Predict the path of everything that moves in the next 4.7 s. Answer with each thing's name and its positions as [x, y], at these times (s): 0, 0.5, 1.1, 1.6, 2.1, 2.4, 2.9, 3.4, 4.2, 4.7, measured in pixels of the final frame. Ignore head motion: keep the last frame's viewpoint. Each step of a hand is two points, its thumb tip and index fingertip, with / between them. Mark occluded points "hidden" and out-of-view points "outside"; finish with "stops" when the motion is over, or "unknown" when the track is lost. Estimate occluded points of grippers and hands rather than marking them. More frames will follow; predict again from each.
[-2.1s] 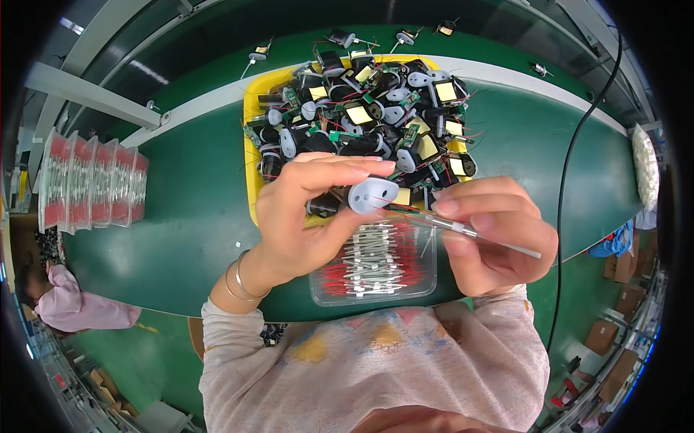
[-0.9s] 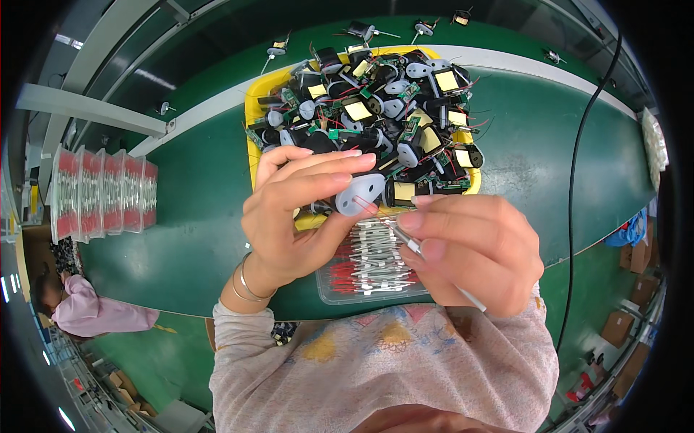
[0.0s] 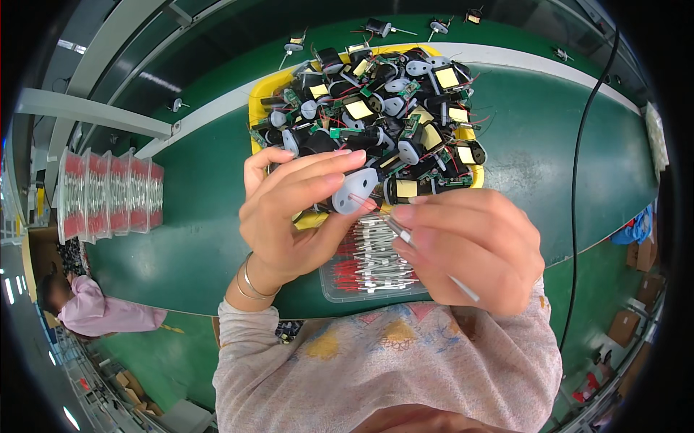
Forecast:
black housing with grey oval cap: [354, 191] [349, 199] [355, 241] [319, 156] [280, 44] [275, 56] hidden hidden [276, 52] [276, 52]
metal probe with red wires: [412, 242] [379, 200] [366, 162] [353, 126] [300, 18] [286, 39] hidden hidden [281, 43] [281, 43]
black housing with grey oval cap: hidden hidden hidden hidden hidden hidden hidden [291, 115] [345, 202] [348, 145]
metal probe with red wires: hidden hidden hidden hidden hidden hidden hidden hidden [424, 191] [399, 159]
left hand: [368, 199]/[336, 176] [368, 227]/[334, 188] [365, 249]/[353, 226] [321, 166]/[311, 156] [273, 36]/[276, 40] [275, 48]/[265, 43] [315, 64]/[302, 54] [289, 111]/[288, 64] [377, 230]/[344, 154] [351, 150]/[357, 114]
right hand: [402, 227]/[422, 232] [408, 222]/[413, 201] [410, 249]/[402, 234] [359, 124]/[357, 102] [523, 55]/[517, 16] [536, 103]/[531, 60] [476, 190]/[464, 176] [401, 259]/[387, 253] [436, 225]/[410, 197] [407, 169]/[389, 143]

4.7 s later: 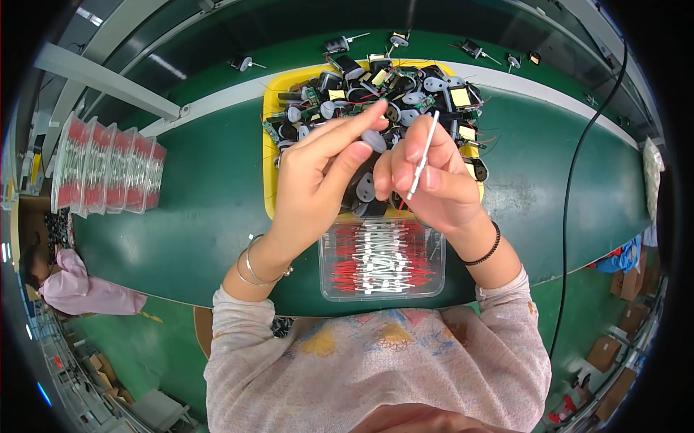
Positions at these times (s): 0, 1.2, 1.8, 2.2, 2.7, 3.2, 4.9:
black housing with grey oval cap: [369, 147] [394, 193] [396, 184] [397, 182] [394, 182] [394, 184] [401, 197]
metal probe with red wires: [421, 165] [495, 210] [464, 239] [458, 243] [445, 236] [454, 230] [406, 205]
left hand: [371, 152]/[380, 119] [394, 212]/[378, 167] [388, 202]/[369, 162] [387, 200]/[367, 160] [384, 199]/[364, 159] [382, 201]/[362, 158] [371, 223]/[358, 197]
right hand: [427, 174]/[414, 150] [468, 207]/[492, 189] [430, 230]/[473, 220] [426, 234]/[465, 224] [424, 234]/[457, 227] [427, 226]/[458, 212] [434, 243]/[429, 207]

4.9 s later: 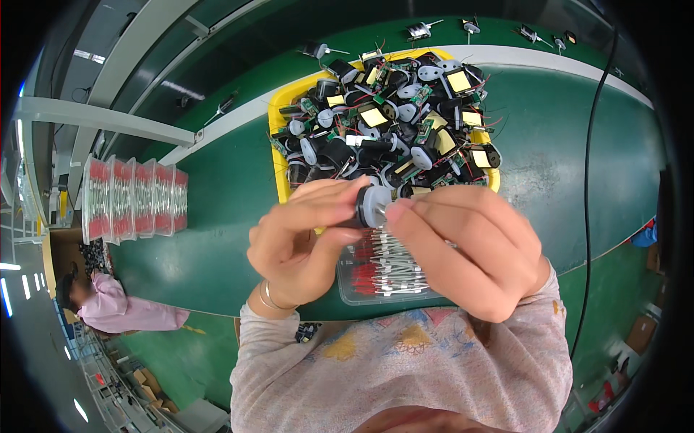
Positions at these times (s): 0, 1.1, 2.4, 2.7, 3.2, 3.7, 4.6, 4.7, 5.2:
black housing with grey oval cap: [367, 207] [314, 167] hidden hidden [325, 54] stops
metal probe with red wires: [384, 211] [365, 115] hidden hidden [348, 56] stops
black housing with grey oval cap: hidden hidden hidden [337, 113] [355, 189] [380, 225] [364, 213] [364, 211] [359, 199]
metal probe with red wires: hidden hidden hidden hidden [432, 228] [424, 154] [464, 209] [458, 218] [429, 249]
left hand: [362, 230]/[343, 206] [323, 172]/[314, 162] [323, 69]/[313, 53] [357, 144]/[348, 87] [369, 206]/[342, 156] [389, 272]/[399, 210] [385, 219]/[354, 185] [385, 217]/[353, 185] [374, 201]/[344, 179]
right hand: [429, 244]/[409, 210] [353, 123]/[356, 122] [424, 264]/[419, 252] [417, 261]/[408, 255] [434, 224]/[426, 204] [433, 153]/[424, 128] [438, 219]/[472, 191] [430, 223]/[462, 199] [411, 240]/[439, 231]

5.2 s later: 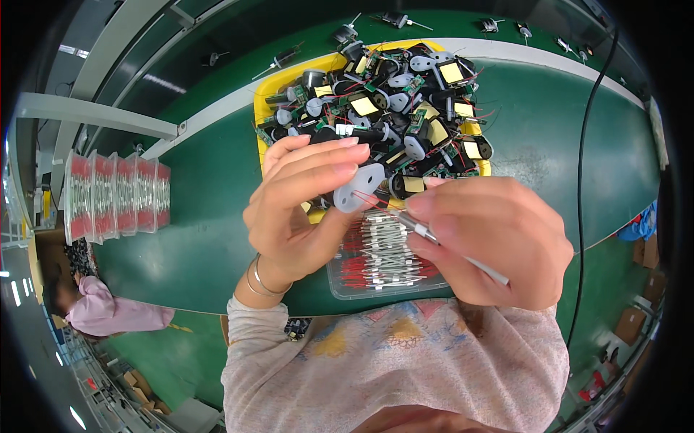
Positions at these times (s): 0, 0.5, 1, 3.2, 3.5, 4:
black housing with grey oval cap: [358, 188] [353, 183] [353, 185] [335, 196] stops
metal probe with red wires: [436, 239] [411, 241] [430, 226] [420, 242] [402, 248] [396, 255]
left hand: [372, 191]/[345, 167] [367, 189]/[334, 162] [366, 193]/[339, 164] [358, 200]/[317, 181] [354, 201]/[311, 183] [347, 193]/[310, 178]
right hand: [414, 230]/[450, 220] [397, 233]/[435, 235] [409, 219]/[431, 213] [405, 242]/[432, 233] [397, 252]/[426, 242] [395, 266]/[419, 246]

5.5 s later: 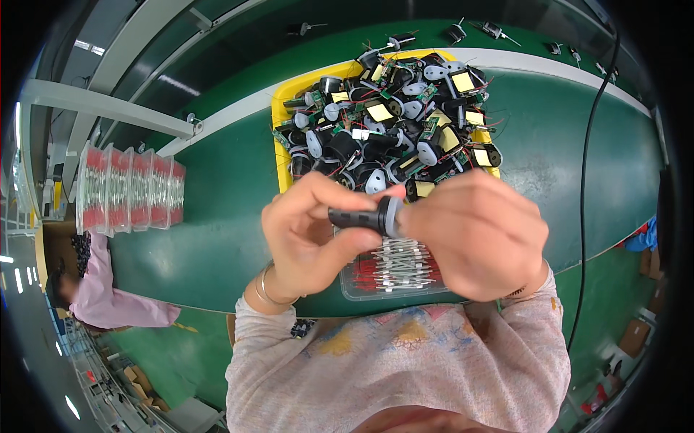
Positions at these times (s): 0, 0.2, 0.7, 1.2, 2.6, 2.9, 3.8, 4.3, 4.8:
black housing with grey oval cap: [374, 218] [374, 165] [337, 157] [300, 47] [321, 55] [327, 52] [334, 47] stops
metal probe with red wires: hidden [422, 139] [372, 121] [309, 30] [336, 39] [342, 39] [341, 64] stops
black housing with grey oval cap: hidden hidden hidden hidden hidden hidden hidden [299, 109] [312, 105]
left hand: [377, 233]/[361, 205] [368, 178]/[353, 161] [360, 166]/[328, 145] [309, 42]/[301, 33] [319, 61]/[325, 47] [325, 60]/[332, 46] [303, 116]/[308, 98] [305, 117]/[300, 103] [286, 114]/[307, 82]
right hand: [423, 220]/[411, 208] [414, 157]/[405, 92] [384, 125]/[374, 107] [488, 110]/[485, 74] [488, 137]/[489, 125] [486, 142]/[487, 128] [464, 214]/[454, 195] [395, 252]/[398, 243] [400, 254]/[396, 238]

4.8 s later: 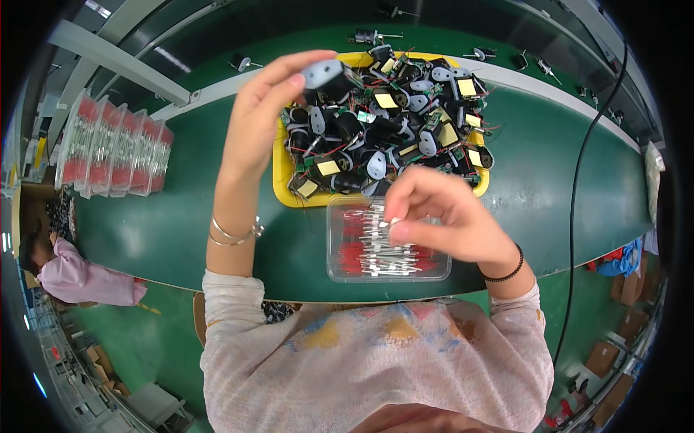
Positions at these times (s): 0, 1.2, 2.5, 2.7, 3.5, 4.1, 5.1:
black housing with grey oval cap: [326, 79] [388, 149] [386, 149] [388, 153] [387, 162] [379, 154] [381, 164]
metal probe with red wires: [391, 224] [449, 117] [497, 152] [497, 157] [495, 179] [444, 199] [412, 167]
left hand: [300, 82]/[325, 57] [401, 165]/[401, 123] [394, 170]/[380, 119] [397, 176]/[382, 124] [387, 168]/[395, 133] [377, 158]/[376, 123] [388, 190]/[378, 139]
right hand: [396, 236]/[393, 220] [472, 95]/[427, 95] [480, 156]/[499, 137] [480, 160]/[498, 144] [455, 184]/[493, 156] [431, 215]/[464, 190] [427, 183]/[438, 164]

